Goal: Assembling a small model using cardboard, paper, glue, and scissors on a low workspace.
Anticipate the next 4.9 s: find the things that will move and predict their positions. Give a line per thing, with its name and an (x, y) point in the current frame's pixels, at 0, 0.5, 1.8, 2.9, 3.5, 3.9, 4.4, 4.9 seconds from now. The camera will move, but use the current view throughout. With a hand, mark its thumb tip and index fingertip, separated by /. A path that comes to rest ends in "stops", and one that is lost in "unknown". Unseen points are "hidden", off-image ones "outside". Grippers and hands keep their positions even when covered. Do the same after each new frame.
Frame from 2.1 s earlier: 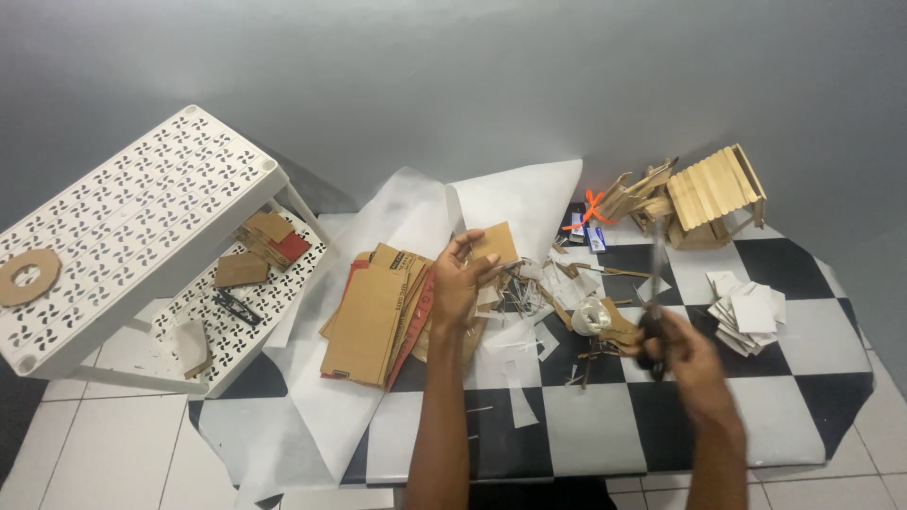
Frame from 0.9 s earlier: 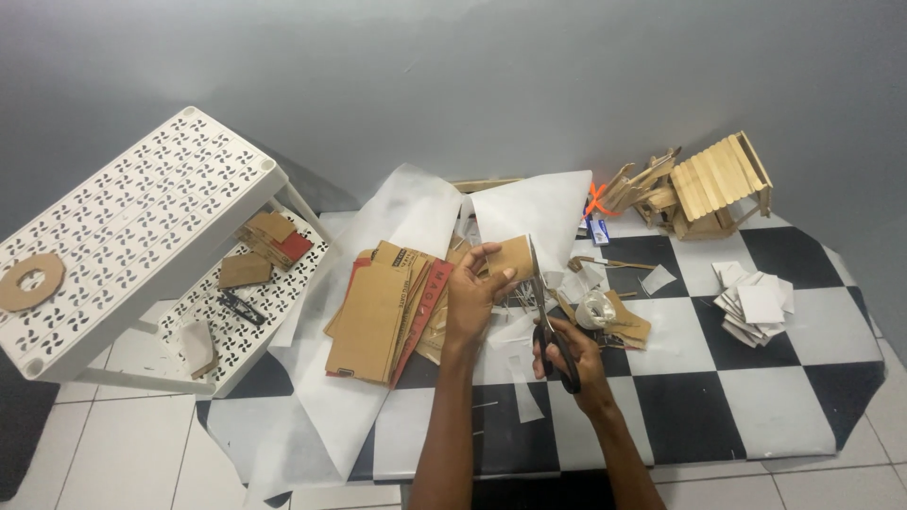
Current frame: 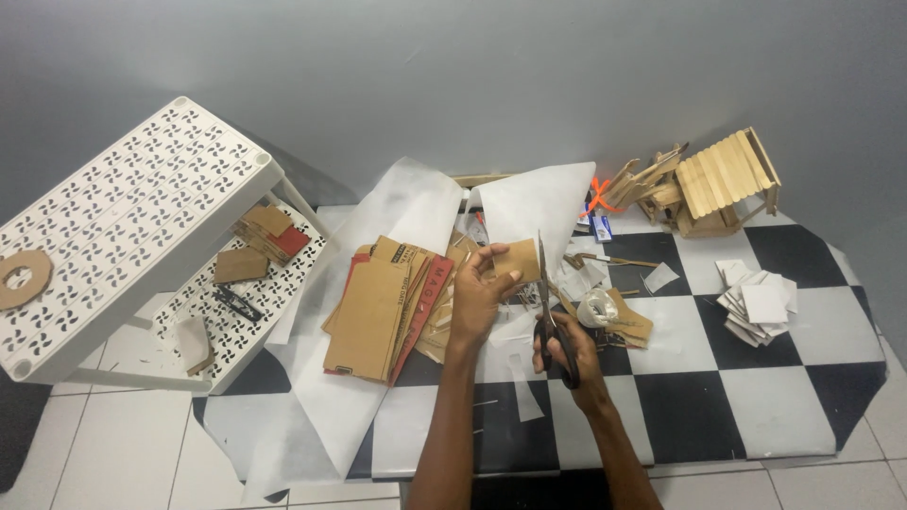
black-handled scissors: (548, 320) (544, 318) (555, 304) (600, 304) (605, 301) (602, 301) (589, 298) (585, 298)
small brown cardboard square: (516, 262) (514, 264) (523, 270) (502, 277) (503, 277) (501, 279) (502, 282) (505, 285)
large white paper sheet: (534, 211) (530, 210) (544, 212) (545, 233) stops
left hand: (517, 275)/(503, 248) (516, 276)/(503, 249) (525, 283)/(514, 255) (492, 287)/(501, 256) (494, 289)/(504, 241) (491, 291)/(503, 244) stops
right hand: (550, 338)/(540, 317) (546, 339)/(543, 319) (542, 317)/(541, 300) (599, 319)/(587, 298) (597, 320)/(585, 299) (599, 322)/(583, 299) (592, 318)/(576, 297) (592, 319)/(577, 301)

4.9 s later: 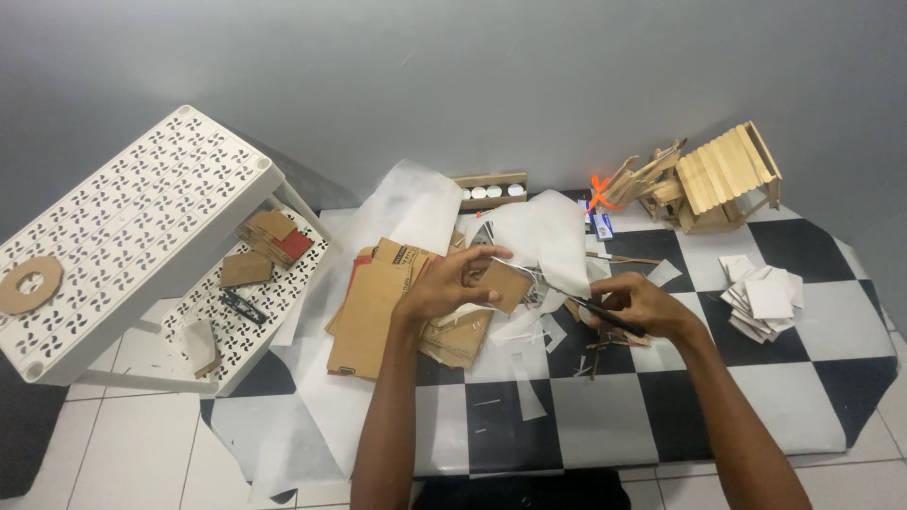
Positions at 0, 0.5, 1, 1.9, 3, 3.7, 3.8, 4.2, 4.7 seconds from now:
black-handled scissors: (574, 297) (572, 297) (559, 302) (502, 356) stops
small brown cardboard square: (505, 286) (510, 289) (498, 284) (483, 266) (503, 298) (447, 162) (455, 203) (480, 286) (473, 290)
small white paper square: hidden hidden hidden (484, 263) (490, 297) (463, 177) (473, 215) (490, 296) (480, 300)
left hand: (494, 298)/(507, 251) (499, 299)/(513, 253) (488, 297)/(497, 245) (477, 278)/(499, 261) (494, 280)/(513, 263) (476, 154)/(469, 147) (479, 195)/(473, 192) (492, 277)/(484, 280) (481, 280)/(474, 282)
right hand: (593, 319)/(579, 301) (591, 322)/(580, 305) (569, 325)/(579, 324) (550, 274)/(553, 256) (514, 298)/(510, 293) (521, 302)/(516, 262) (532, 301)/(526, 266) (556, 285)/(559, 250) (580, 241)/(581, 204)

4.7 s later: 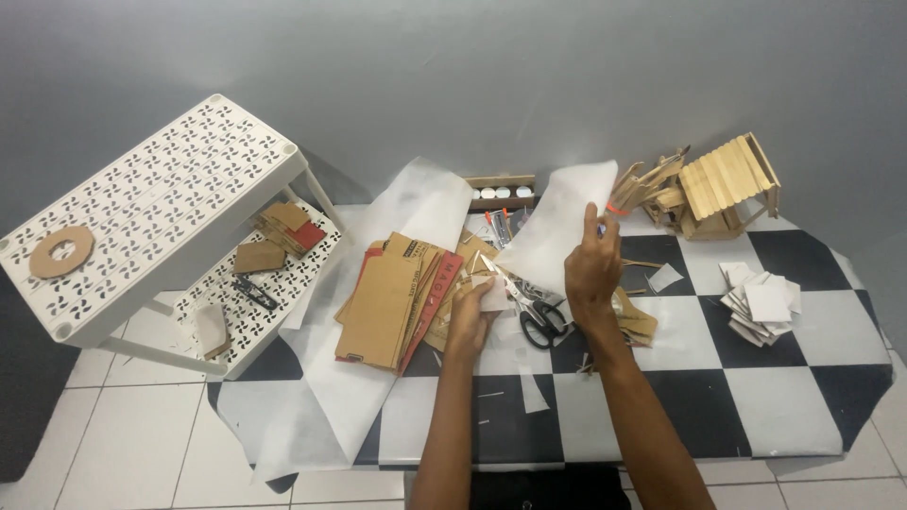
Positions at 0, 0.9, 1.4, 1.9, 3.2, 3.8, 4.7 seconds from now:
small brown cardboard square: (482, 288) (480, 273) (508, 264) hidden (543, 294) stops
large white paper sheet: (560, 224) (536, 265) (543, 250) stops
small white glue jar: (607, 302) (607, 302) (607, 302) (600, 308) (588, 294) (590, 293) (598, 299)
wooden glue spreader stick: hidden hidden (625, 304) (622, 306) (611, 310) (621, 304) (618, 321)
left hand: (490, 278)/(482, 281) (497, 279)/(487, 259) (521, 269)/(513, 251) (581, 295)/(572, 293) (599, 316)/(589, 273) (604, 320)/(596, 274) (595, 325)/(605, 280)
right hand: (588, 244)/(591, 208) (582, 316)/(578, 314) (627, 320)/(633, 311) (618, 311)/(623, 311) (610, 308)/(616, 309) (631, 311)/(635, 313) (616, 312)/(616, 315)

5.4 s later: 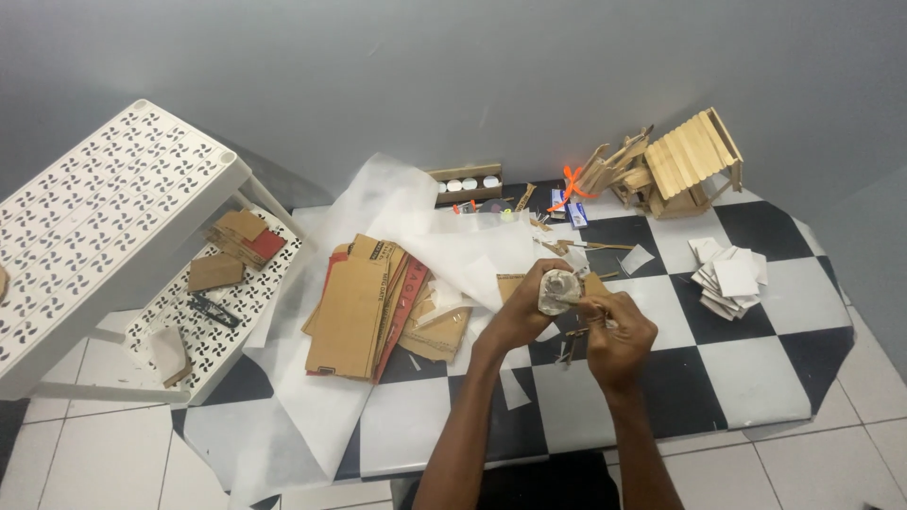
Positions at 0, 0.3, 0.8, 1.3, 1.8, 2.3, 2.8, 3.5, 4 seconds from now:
small brown cardboard square: (510, 286) (510, 286) (510, 286) (510, 286) (516, 297) (482, 130) (498, 259) (501, 279) (501, 279)
small white glue jar: (560, 290) (563, 291) (595, 288) (608, 305) stops
wooden glue spreader stick: (581, 303) (598, 297) (650, 283) (663, 286) (642, 280) (628, 265) (561, 271) (541, 273) (528, 284)
left hand: (564, 306)/(573, 269) (567, 307)/(574, 268) (601, 312)/(590, 271) (590, 324)/(591, 264) (517, 311)/(508, 286) (487, 125)/(470, 126) (501, 270)/(490, 252) (503, 293)/(498, 264) (502, 295)/(496, 265)
right hand: (583, 295)/(580, 306) (629, 286)/(617, 301) (701, 289)/(692, 297) (678, 307)/(673, 312) (660, 303)/(655, 307) (645, 291)/(639, 296) (587, 294)/(581, 282) (575, 292)/(573, 286) (553, 295)/(550, 288)

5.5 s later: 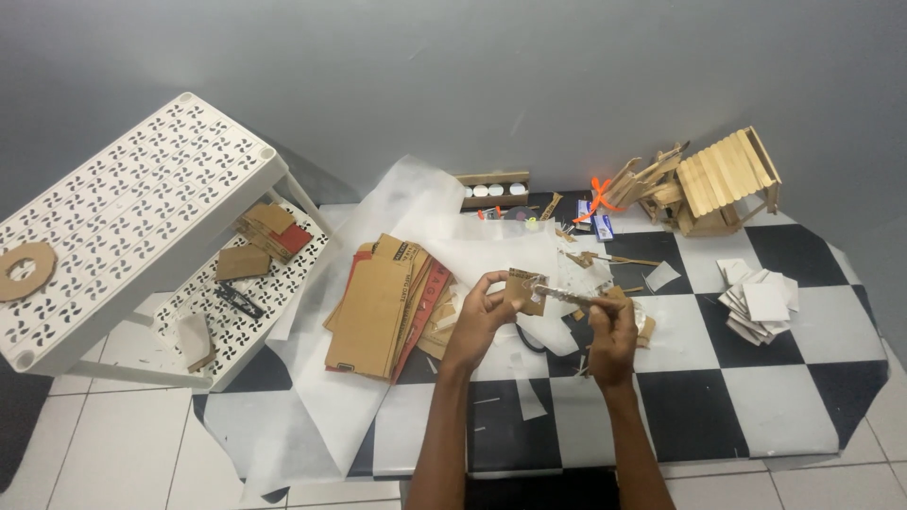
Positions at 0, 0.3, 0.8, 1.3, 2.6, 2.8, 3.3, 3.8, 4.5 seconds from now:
wooden glue spreader stick: (564, 295) (571, 296) (583, 283) (564, 297) (570, 286) (578, 288) (581, 280) (558, 288) (552, 291)
left hand: (520, 304)/(514, 273) (513, 298)/(508, 269) (518, 298)/(518, 271) (519, 302)/(524, 277) (508, 298)/(506, 270) (503, 296)/(500, 268) (517, 305)/(516, 277) (512, 301)/(513, 274) (500, 297)/(497, 270)
right hand: (596, 308)/(592, 303) (603, 308)/(598, 301) (612, 298)/(607, 292) (593, 304)/(589, 298) (596, 300)/(595, 294) (606, 300)/(604, 294) (612, 294)/(609, 287) (588, 299)/(584, 295) (578, 301)/(571, 294)

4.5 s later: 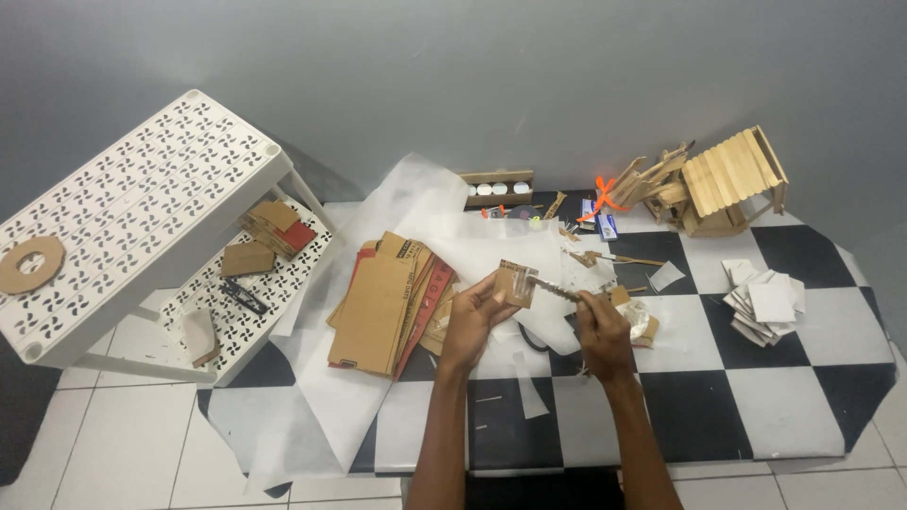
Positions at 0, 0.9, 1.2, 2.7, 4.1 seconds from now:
small brown cardboard square: (516, 285) (522, 293) (530, 302) stops
wooden glue spreader stick: (556, 290) (555, 294) (568, 277) (566, 284) (669, 327)
left hand: (502, 296)/(500, 269) (507, 303)/(504, 274) (514, 310)/(520, 285) (513, 304)/(517, 284) (618, 348)/(607, 287)
right hand: (581, 300)/(574, 294) (583, 296)/(571, 296) (595, 286)/(584, 284) (582, 284)/(569, 286) (689, 341)/(684, 337)

